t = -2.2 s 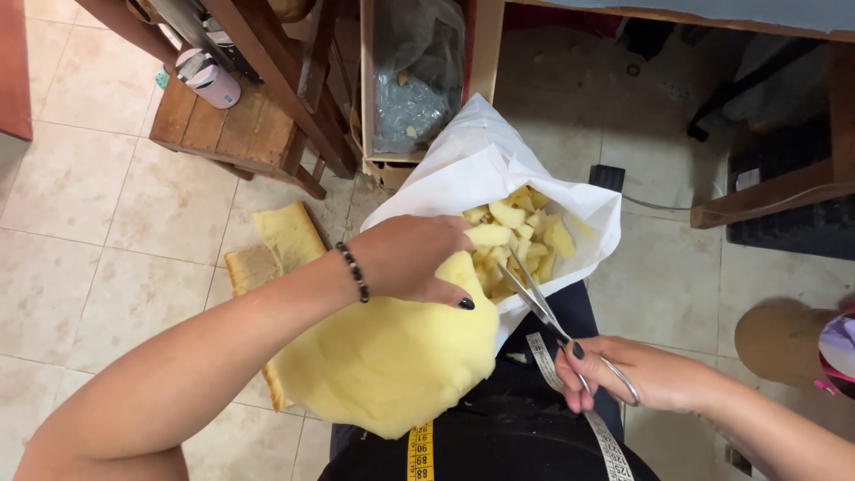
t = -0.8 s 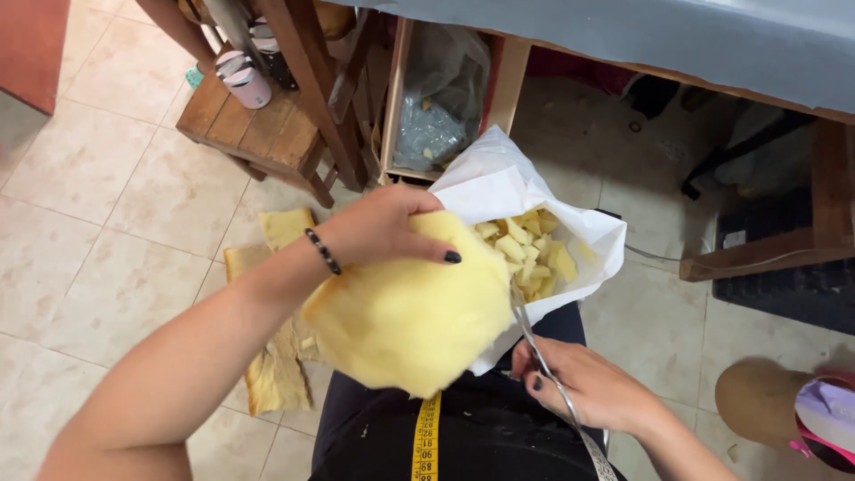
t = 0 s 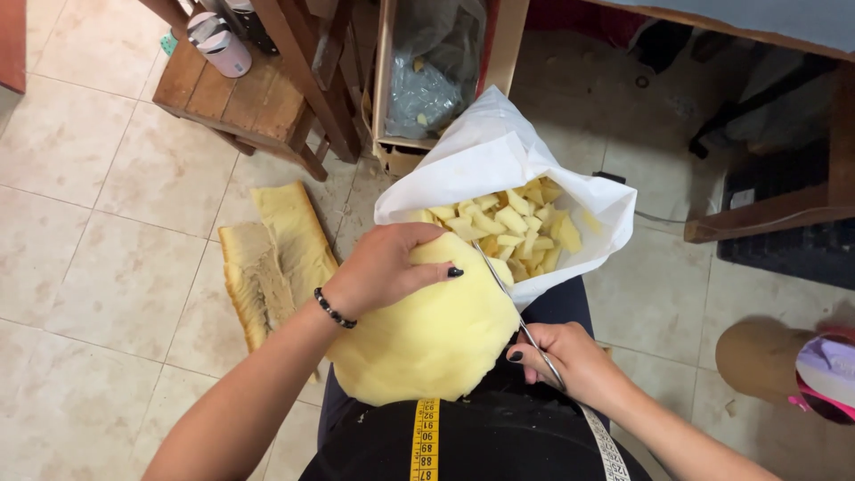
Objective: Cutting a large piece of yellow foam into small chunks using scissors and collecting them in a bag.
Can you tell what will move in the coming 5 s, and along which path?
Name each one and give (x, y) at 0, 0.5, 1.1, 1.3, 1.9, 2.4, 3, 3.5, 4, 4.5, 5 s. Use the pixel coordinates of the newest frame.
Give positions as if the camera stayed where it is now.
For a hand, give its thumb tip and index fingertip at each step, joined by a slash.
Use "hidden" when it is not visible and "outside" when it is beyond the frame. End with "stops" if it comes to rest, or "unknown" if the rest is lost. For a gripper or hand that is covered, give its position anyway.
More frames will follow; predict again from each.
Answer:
metal scissors: (518, 318) (539, 292) (519, 312) (524, 309) (532, 302) (535, 297) (551, 291) (569, 266) (610, 235) (573, 249) (543, 325)
large yellow foam piece: (425, 323) (426, 292) (432, 317) (431, 317) (434, 321) (439, 327) (438, 327) (439, 324) (503, 239) (453, 256) (440, 283)
left hand: (454, 269)/(446, 256) (435, 228)/(436, 215) (443, 256)/(445, 232) (451, 255)/(453, 215) (499, 233)/(491, 243) (518, 257)/(480, 270) (488, 245)/(470, 268) (514, 237)/(511, 203) (515, 222)/(477, 101) (401, 297)/(406, 256) (397, 318)/(397, 269)
right hand: (509, 348)/(531, 376) (553, 355)/(545, 358) (510, 351)/(517, 370) (512, 346)/(539, 364) (525, 350)/(567, 365) (535, 336)/(545, 356) (555, 332)/(568, 361) (562, 309)/(533, 300) (550, 284)/(551, 286) (541, 291)/(543, 305) (523, 363)/(517, 320)

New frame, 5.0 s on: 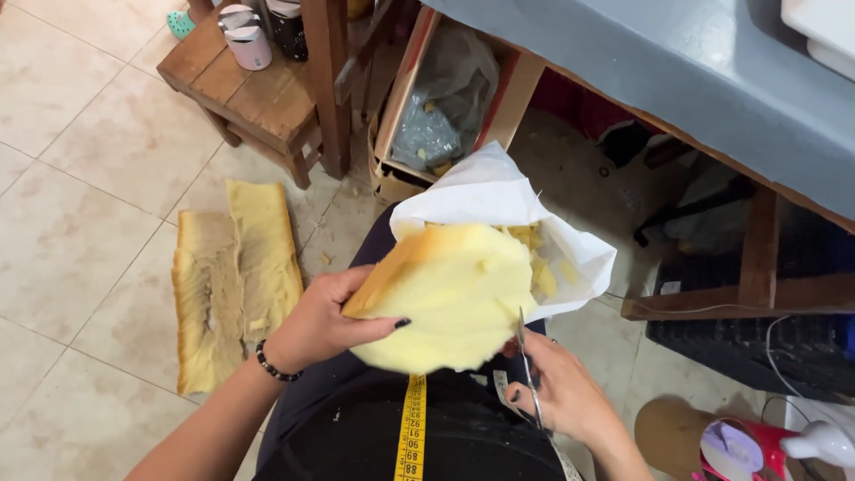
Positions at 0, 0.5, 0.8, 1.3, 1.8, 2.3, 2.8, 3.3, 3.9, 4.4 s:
metal scissors: (525, 355) (512, 339) (513, 339) (513, 335) (506, 334) (503, 348) (480, 349) (450, 354) (519, 333) (507, 321)
large yellow foam piece: (444, 299) (421, 301) (424, 319) (437, 326) (448, 334) (459, 347) (440, 344) (419, 338) (335, 274) (340, 283)
yellow foam strip: hidden hidden hidden hidden (501, 307) (528, 286) (469, 237) (372, 188) (490, 284) (468, 286)
left hand: (399, 325)/(405, 280) (392, 303)/(393, 218) (429, 303)/(443, 244) (449, 300)/(457, 238) (474, 317)/(499, 245) (483, 298)/(481, 274) (443, 264)/(453, 238) (386, 213)/(403, 207) (440, 295)/(457, 272) (447, 298)/(449, 276)
right hand: (508, 385)/(497, 350) (494, 376)/(523, 375) (489, 370)/(499, 306) (491, 387)/(503, 359) (491, 369)/(524, 349) (493, 389)/(538, 379) (474, 384)/(514, 381) (448, 380)/(488, 385) (518, 374)/(511, 384) (504, 363)/(512, 383)

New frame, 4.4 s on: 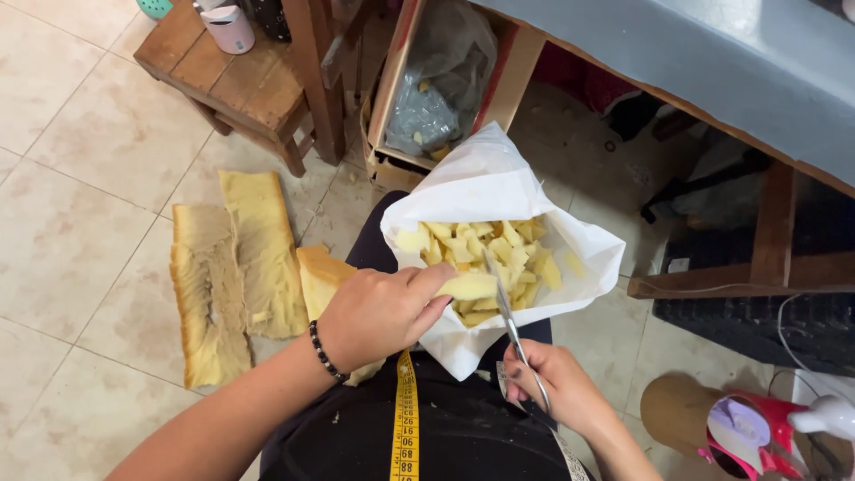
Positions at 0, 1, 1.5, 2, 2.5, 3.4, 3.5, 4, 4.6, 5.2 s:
metal scissors: (508, 318) (510, 309) (518, 325) (504, 303) (561, 316) (519, 316) (530, 307) (536, 304) (578, 311) (589, 299)
large yellow foam piece: (329, 287) (349, 291) (345, 297) (353, 290) (264, 262) (349, 246) (341, 245) (364, 261) (312, 257) (351, 231)
yellow foam strip: (465, 286) (483, 276) (479, 259) (484, 276) hidden hidden hidden hidden hidden hidden
left hand: (443, 299)/(444, 275) (477, 295)/(476, 277) (463, 270)/(458, 261) (482, 295)/(481, 269) (389, 254)/(393, 241) (433, 278)/(486, 263) (434, 274)/(484, 259) (512, 300)/(481, 278) (428, 306)/(420, 309) (476, 269)/(482, 259)
right hand: (505, 363)/(513, 383) (503, 348)/(508, 369) (525, 365)/(522, 385) (506, 354)/(516, 384) (569, 337)/(537, 376) (514, 354)/(521, 377) (536, 344)/(527, 373) (559, 332)/(515, 364) (579, 337)/(533, 351) (565, 333)/(536, 297)

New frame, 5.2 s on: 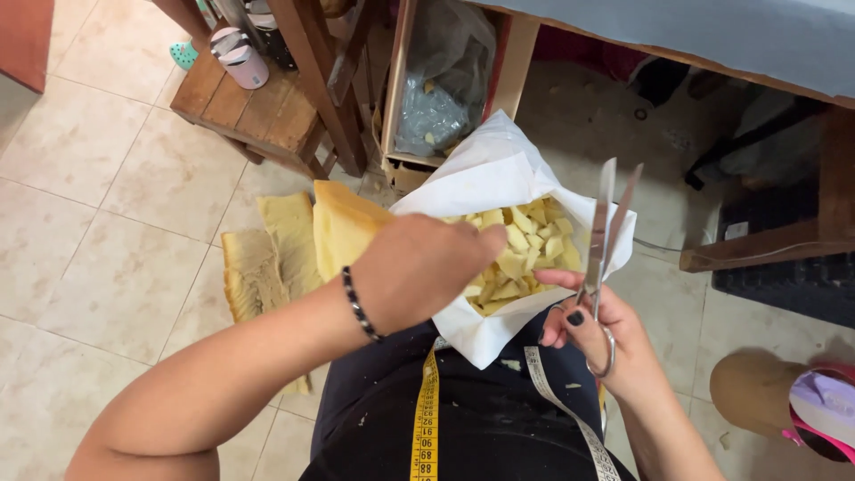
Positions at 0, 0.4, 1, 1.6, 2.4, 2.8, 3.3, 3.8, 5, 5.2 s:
metal scissors: (593, 274) (585, 270) (621, 226) (591, 298) (535, 322) (534, 333) (520, 323) (520, 320) (584, 325) (535, 329)
large yellow foam piece: (347, 234) (339, 164) (496, 228) (406, 260) (419, 297) (437, 305) (435, 313) (451, 327) (408, 319) (426, 337)
yellow foam strip: hidden hidden hidden hidden hidden hidden hidden (495, 292) (462, 257) (484, 279)
left hand: (472, 257)/(477, 247) (535, 207)/(500, 219) (425, 258)/(378, 135) (400, 327)/(401, 250) (367, 322)/(382, 241) (396, 306)/(412, 246) (439, 318)/(431, 224) (468, 308)/(455, 269) (435, 285)/(399, 285) (467, 310)/(444, 293)
right hand: (568, 311)/(541, 278) (554, 317)/(522, 292) (552, 286)/(543, 252) (568, 347)/(556, 298) (519, 362)/(555, 358) (507, 369)/(507, 305) (509, 362)/(564, 351) (515, 364)/(536, 325) (584, 370)/(580, 374) (545, 382)/(535, 395)

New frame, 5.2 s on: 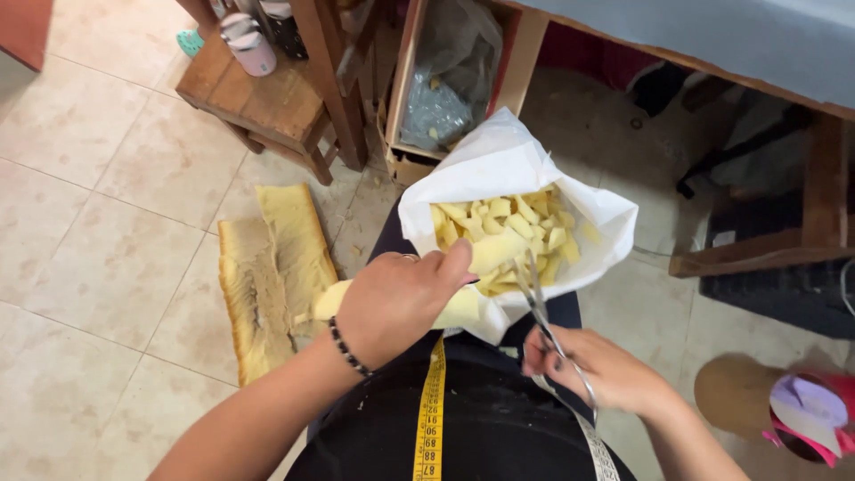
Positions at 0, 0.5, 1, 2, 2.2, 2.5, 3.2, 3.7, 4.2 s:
metal scissors: (537, 306) (520, 286) (515, 288) (511, 282) (523, 281) (514, 297) (515, 293) (507, 284) (520, 283)
large yellow foam piece: (434, 307) (396, 305) (393, 297) (393, 299) (393, 296) (395, 295) (398, 296) (405, 295) (407, 300)
yellow foam strip: (492, 253) (487, 260) (484, 255) (476, 252) (474, 253) (475, 245) (471, 242) (475, 250) hidden
left hand: (474, 283)/(453, 265) (478, 275)/(452, 271) (454, 264)/(463, 253) (455, 263)/(453, 253) (451, 263)/(446, 259) (463, 258)/(448, 249) (454, 255)/(446, 253) (458, 258)/(454, 266) (440, 260)/(429, 265)
right hand: (548, 352)/(534, 370) (517, 324)/(522, 354) (507, 316)/(509, 336) (511, 322)/(521, 347) (522, 321)/(528, 346) (520, 329)/(527, 357) (518, 328)/(523, 349) (505, 318)/(524, 350) (519, 309)/(517, 257)

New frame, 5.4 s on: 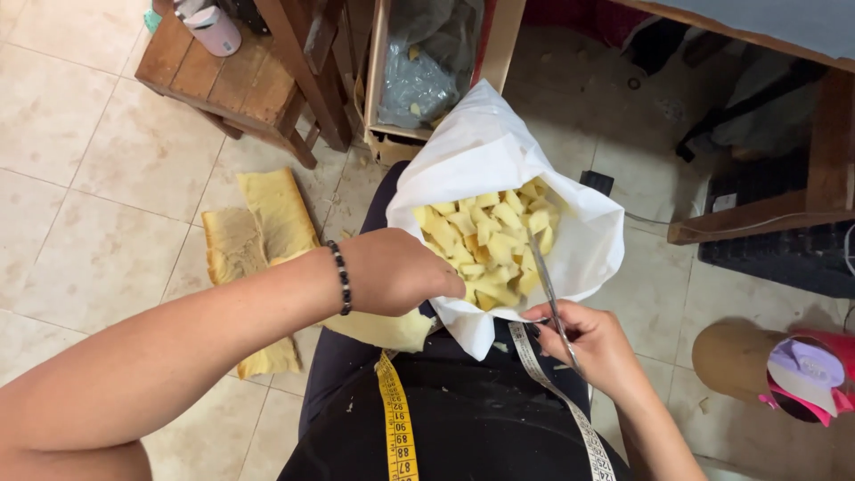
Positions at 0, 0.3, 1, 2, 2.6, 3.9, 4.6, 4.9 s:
metal scissors: (546, 287) (608, 290) (754, 213) (733, 156) (536, 306) (510, 301) stops
large yellow foam piece: (378, 325) (345, 336) (595, 211) (460, 240) (432, 279) (427, 263) (429, 276) (424, 276)
white bag of foam chunks: (501, 224) (530, 217) stops
left hand: (428, 287)/(432, 306) (430, 269)/(448, 273) (471, 247)/(479, 253) (388, 274)/(371, 212) (363, 303)/(362, 255) (401, 273)/(383, 235) (406, 276)/(395, 238) (406, 281)/(398, 238)
right hand: (539, 331)/(528, 322) (573, 351)/(555, 303) (633, 244)/(654, 226) (652, 253)/(626, 200) (503, 342)/(535, 321) (504, 350)/(497, 341) (503, 327)/(512, 365) (516, 320)/(516, 363)

